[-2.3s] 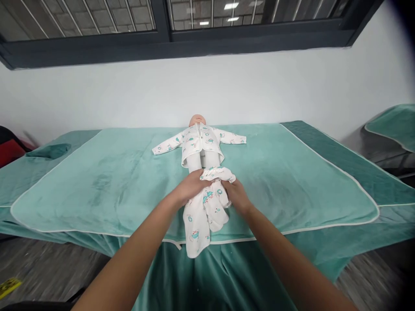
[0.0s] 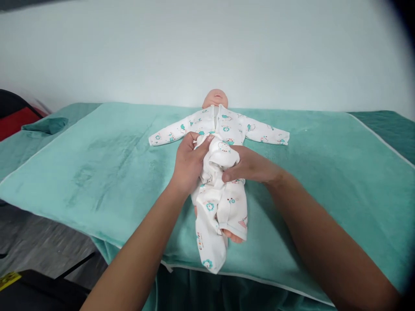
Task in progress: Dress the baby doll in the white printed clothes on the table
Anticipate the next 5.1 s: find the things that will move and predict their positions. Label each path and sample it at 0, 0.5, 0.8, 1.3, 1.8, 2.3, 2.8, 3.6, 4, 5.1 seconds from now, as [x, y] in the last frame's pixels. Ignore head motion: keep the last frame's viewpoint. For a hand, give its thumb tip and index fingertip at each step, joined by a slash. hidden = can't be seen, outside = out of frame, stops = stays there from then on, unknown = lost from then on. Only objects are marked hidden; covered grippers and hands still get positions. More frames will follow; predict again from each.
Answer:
white printed baby pants: [218, 197] [218, 195] [218, 194] [219, 191] [224, 190] [237, 188] [222, 212] [215, 231] [212, 219] [204, 200]
baby doll: [217, 151] [219, 154] [220, 153] [220, 156] [222, 158] [226, 158] [221, 165] [212, 166] [210, 167] [212, 160]
left hand: [213, 136]/[205, 146] [206, 141]/[215, 141] [218, 157]/[219, 162] [204, 142]/[215, 139] [207, 147]/[220, 144] [219, 158]/[224, 155] [209, 202]/[217, 196] [187, 238]/[187, 230] [181, 217]/[182, 215] [179, 156]/[182, 159]
right hand: [216, 178]/[211, 166] [219, 158]/[209, 151] [217, 168]/[208, 158] [217, 171]/[206, 154] [226, 156]/[210, 142] [232, 160]/[216, 144] [217, 205]/[203, 184] [212, 206]/[212, 207] [205, 203]/[210, 201] [202, 188]/[201, 183]

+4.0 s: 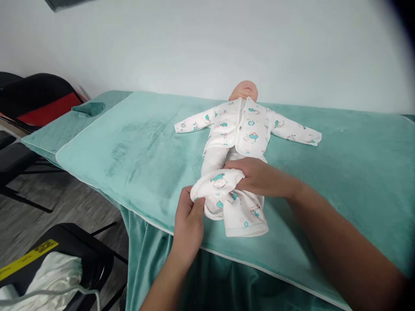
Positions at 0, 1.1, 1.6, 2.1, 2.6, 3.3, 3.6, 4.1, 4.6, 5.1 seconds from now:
white printed baby pants: [232, 200] [226, 183] [228, 180] [231, 185] [231, 185] [227, 184] [225, 187] [224, 185] [229, 174] [231, 168]
white printed baby shirt: [241, 127] [241, 127] [241, 127] [242, 121] [236, 105] stops
left hand: [204, 193]/[205, 192] [205, 141]/[207, 143] [198, 142]/[202, 152] [226, 148]/[229, 137] [185, 139]/[182, 138] [205, 161]/[207, 161] [208, 170]/[209, 166] [213, 168]/[215, 163] [212, 138]/[210, 141] [218, 114]/[217, 115]
right hand: [228, 185]/[232, 184] [225, 172]/[224, 167] [230, 159]/[232, 157] [242, 148]/[244, 146] [311, 151]/[315, 164] [259, 162]/[263, 172] [253, 176]/[256, 175] [236, 170]/[240, 164] [248, 147]/[262, 153] [263, 121]/[265, 125]

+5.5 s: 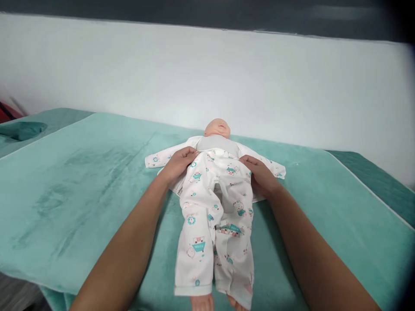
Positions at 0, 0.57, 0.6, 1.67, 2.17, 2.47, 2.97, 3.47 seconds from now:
white printed baby pants: [217, 216] [217, 218] [217, 218] [220, 219] [230, 216] [230, 218] [225, 217] [226, 216]
baby doll: [217, 180] [217, 180] [217, 180] [220, 179] [224, 171] [224, 172] stops
left hand: [201, 155]/[197, 161] [194, 186]/[199, 185] [194, 186]/[198, 185] [197, 183]/[206, 177] [202, 167]/[206, 163] [205, 165]/[208, 159] [200, 163]/[199, 160] [201, 152]/[202, 153]
right hand: [239, 162]/[241, 168] [245, 177]/[251, 173] [245, 177]/[252, 173] [245, 186]/[241, 186] [245, 165]/[252, 170] [243, 166]/[249, 165] [243, 166]/[244, 162] [240, 160]/[243, 161]

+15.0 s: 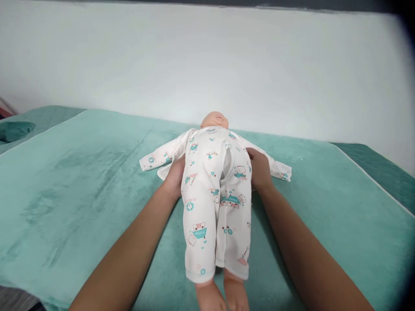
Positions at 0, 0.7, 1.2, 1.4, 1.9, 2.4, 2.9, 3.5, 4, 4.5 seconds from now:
white printed baby pants: [217, 197] [216, 198] [215, 195] [217, 195] [217, 208] [215, 217] [215, 215] [216, 207] [222, 211] [224, 220]
right hand: [240, 155]/[236, 152] [233, 137]/[232, 142] [245, 156]/[244, 148] [250, 190]/[249, 183] [240, 293]/[231, 284] [203, 293]/[206, 287] outside [243, 272]/[240, 271] outside outside

